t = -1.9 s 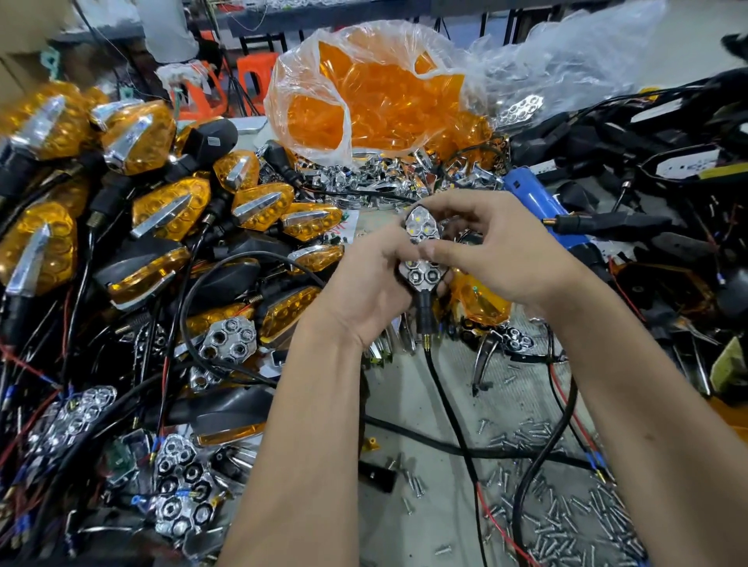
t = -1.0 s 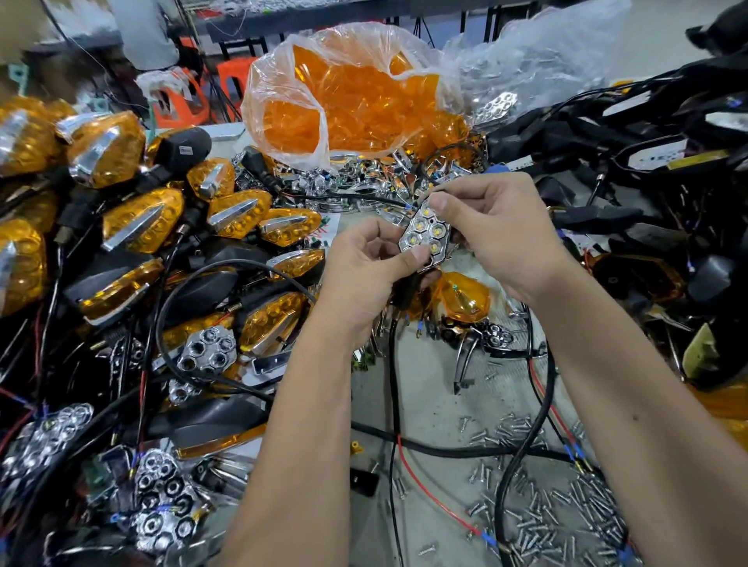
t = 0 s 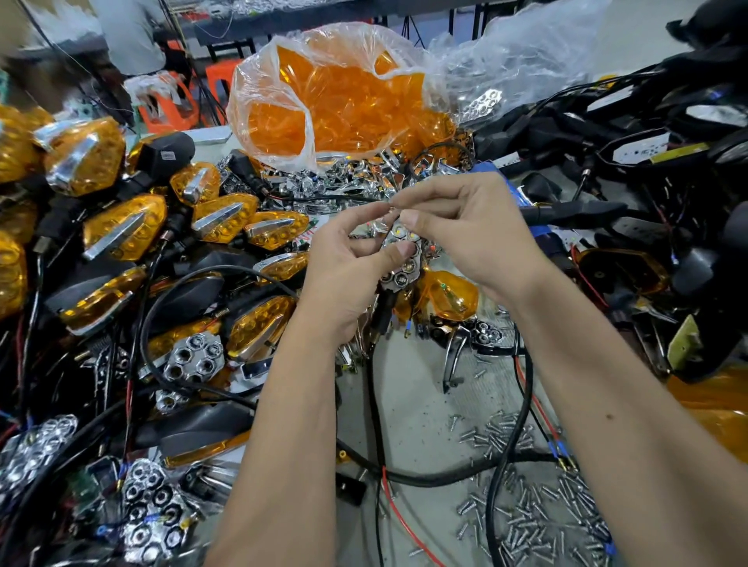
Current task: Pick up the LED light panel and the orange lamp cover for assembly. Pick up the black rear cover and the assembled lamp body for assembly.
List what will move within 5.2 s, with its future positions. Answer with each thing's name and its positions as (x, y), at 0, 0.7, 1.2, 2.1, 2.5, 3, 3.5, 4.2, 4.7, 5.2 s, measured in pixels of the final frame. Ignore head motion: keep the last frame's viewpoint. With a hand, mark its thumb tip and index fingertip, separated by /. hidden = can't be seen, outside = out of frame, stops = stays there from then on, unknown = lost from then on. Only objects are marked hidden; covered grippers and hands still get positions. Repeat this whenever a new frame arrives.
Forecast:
black turn signal housing with LED panel and cable: (399, 255) (363, 253) (374, 266) (368, 258) (375, 269) (374, 269) (379, 270) (378, 245) (340, 249) (327, 257)
orange lamp cover with chrome stripe: (449, 295) (461, 254) (404, 241) (390, 234) (376, 257) (377, 255) (377, 262) (371, 237) (333, 266) (324, 274)
left hand: (407, 246)/(392, 209) (361, 241)/(387, 241) (382, 258)/(393, 245) (373, 253)/(381, 232) (387, 254)/(390, 237) (369, 244)/(391, 228) (345, 208)/(387, 229) (347, 208)/(358, 197) (230, 208)/(297, 244) (237, 229)/(269, 258)
right hand: (407, 218)/(396, 203) (466, 255)/(481, 261) (396, 250)/(381, 225) (362, 252)/(370, 193) (367, 248)/(355, 221) (364, 236)/(364, 218) (362, 252)/(365, 230) (351, 243)/(364, 203) (334, 292)/(360, 257) (316, 296)/(343, 260)

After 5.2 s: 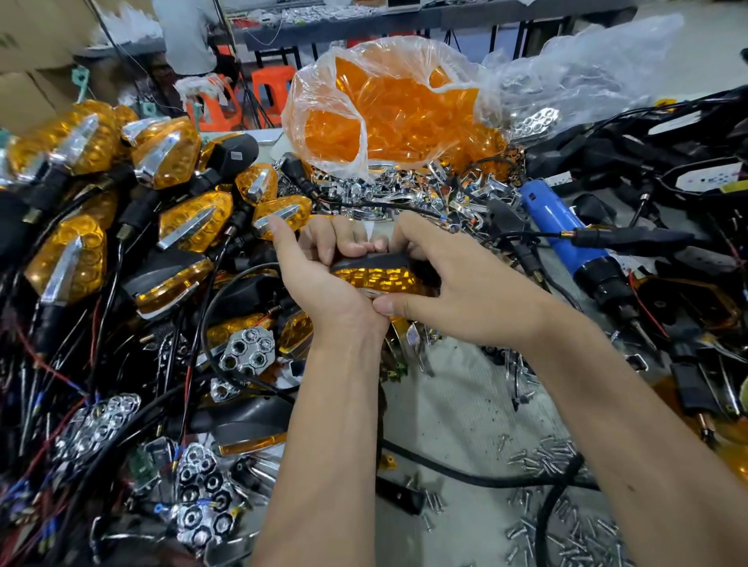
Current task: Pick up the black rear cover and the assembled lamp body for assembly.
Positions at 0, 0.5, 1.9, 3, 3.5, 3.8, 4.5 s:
black turn signal housing with LED panel and cable: (383, 264) (397, 269) (381, 259) (392, 277) (405, 265) (387, 264) (386, 259)
orange lamp cover with chrome stripe: (380, 281) (393, 273) (381, 240) (386, 258) (390, 281) (393, 279) (385, 276)
left hand: (296, 230)/(327, 260) (309, 191)/(372, 239) (291, 207)/(344, 238) (281, 213)/(332, 252) (301, 193)/(364, 236) (294, 215)/(340, 249) (296, 210)/(351, 247)
right hand: (374, 302)/(401, 268) (396, 216)/(401, 277) (386, 286)/(376, 248) (393, 299)/(377, 247) (415, 247)/(408, 297) (392, 253)/(402, 270) (394, 295)/(400, 257)

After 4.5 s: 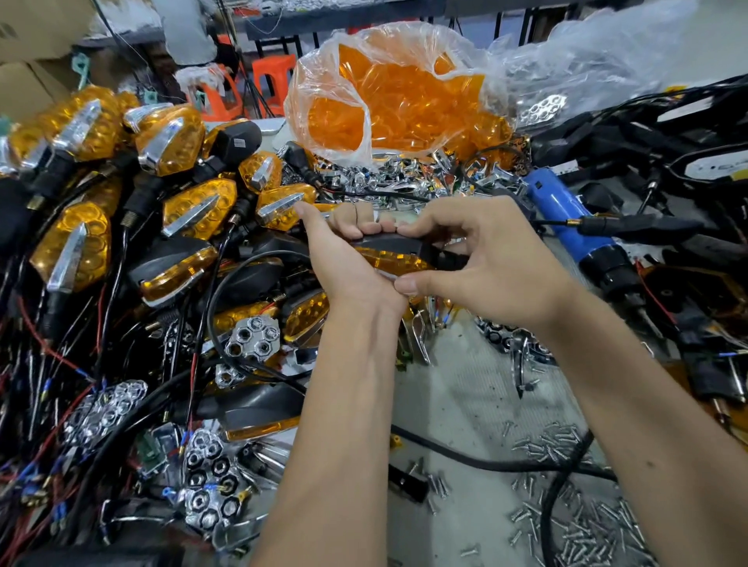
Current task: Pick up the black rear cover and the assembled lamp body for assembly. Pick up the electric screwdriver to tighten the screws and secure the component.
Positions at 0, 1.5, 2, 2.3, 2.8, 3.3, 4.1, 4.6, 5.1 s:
black turn signal housing with LED panel and cable: (392, 247) (388, 255) (386, 246) (408, 250) (417, 250) (430, 255) (436, 253) (425, 257) (419, 251)
orange lamp cover with chrome stripe: (390, 264) hidden hidden hidden (400, 234) hidden hidden hidden hidden
small silver screw: hidden hidden (447, 280) (431, 215) (435, 234) (443, 246) hidden hidden hidden
black lamp housing with cable: (649, 228) (649, 228) (649, 228) (649, 228) (649, 228) (649, 228) (687, 241) (621, 255) (555, 270)
left hand: (300, 197)/(357, 234) (401, 226)/(390, 228) (366, 181)/(405, 228) (368, 170)/(439, 236) (385, 173)/(449, 242) (410, 176)/(466, 255) (464, 205)/(466, 232) (458, 250)/(468, 241) (453, 244)/(441, 224)
right hand: (400, 283)/(406, 245) (509, 428)/(505, 419) (450, 292)/(452, 283) (441, 221)/(438, 213) (442, 237)/(438, 233) (446, 249)/(459, 245) (552, 243)/(591, 210) (566, 227)/(600, 224) (525, 191)/(526, 213)

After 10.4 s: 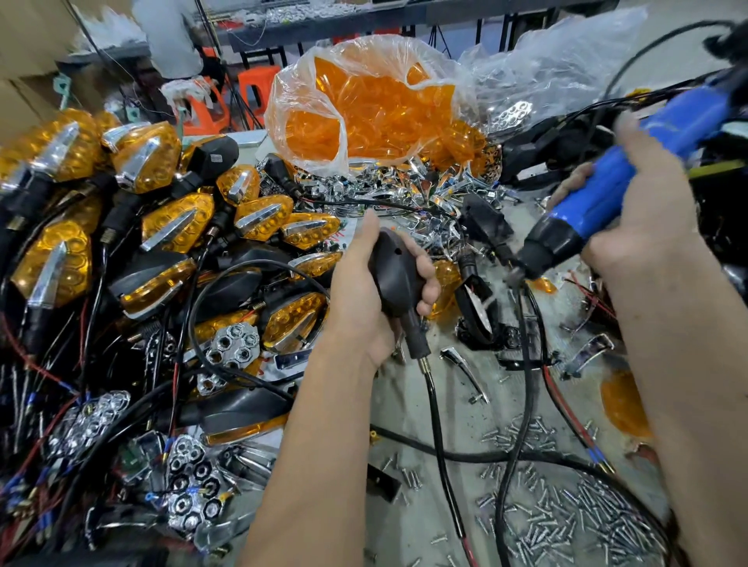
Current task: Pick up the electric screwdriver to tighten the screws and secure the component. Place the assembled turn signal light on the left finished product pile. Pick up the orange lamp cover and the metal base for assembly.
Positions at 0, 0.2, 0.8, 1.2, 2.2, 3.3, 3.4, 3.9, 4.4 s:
black turn signal housing with LED panel and cable: (395, 274) (397, 271) (418, 248) (414, 247) (174, 161) (112, 155) stops
orange lamp cover with chrome stripe: hidden hidden (404, 256) (398, 246) (188, 148) (118, 146) stops
blue electric screwdriver: (619, 178) (564, 211) (530, 215) (525, 220) stops
orange lamp cover: (443, 291) (443, 291) (443, 291) (443, 291) (443, 291) (443, 291) (441, 292) (441, 230) (367, 236)
left hand: (378, 211)/(418, 256) (381, 213)/(424, 252) (393, 232)/(415, 230) (395, 225)/(394, 233) (99, 221)/(111, 214) (372, 216)/(385, 229) (386, 226)/(395, 242) (425, 224)/(425, 222) (369, 225)/(361, 224)
right hand: (606, 117)/(602, 154) (517, 209)/(538, 202) (498, 223)/(533, 201) (384, 264)/(404, 253) (158, 122)/(187, 132) (412, 254)/(412, 242) (432, 312)/(424, 269) (450, 217)/(455, 221) (416, 312)/(425, 314)

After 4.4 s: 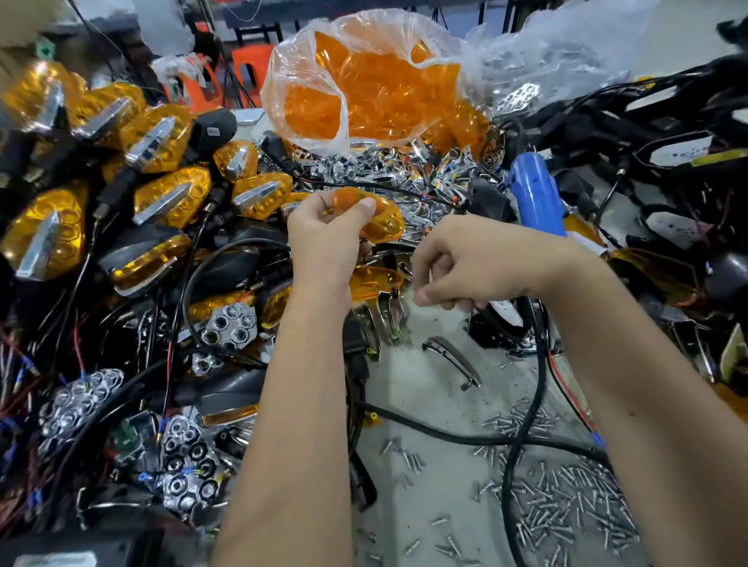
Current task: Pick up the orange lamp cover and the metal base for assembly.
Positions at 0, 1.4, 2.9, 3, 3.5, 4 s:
orange lamp cover: (369, 215) (396, 212) (395, 206) (392, 202) (391, 184) (388, 186)
chrome trim strip: (452, 361) (419, 203) (401, 211) (397, 209) (398, 196) (398, 193)
left hand: (371, 204)/(363, 203) (376, 202)/(383, 207) (402, 207)/(391, 204) (395, 203)/(385, 197) (390, 192)/(377, 184) (392, 188)/(375, 186)
right hand: (417, 295)/(426, 297) (435, 203)/(428, 193) (406, 215)/(424, 247) (406, 218)/(417, 218) (405, 211)/(406, 180) (410, 208)/(405, 191)

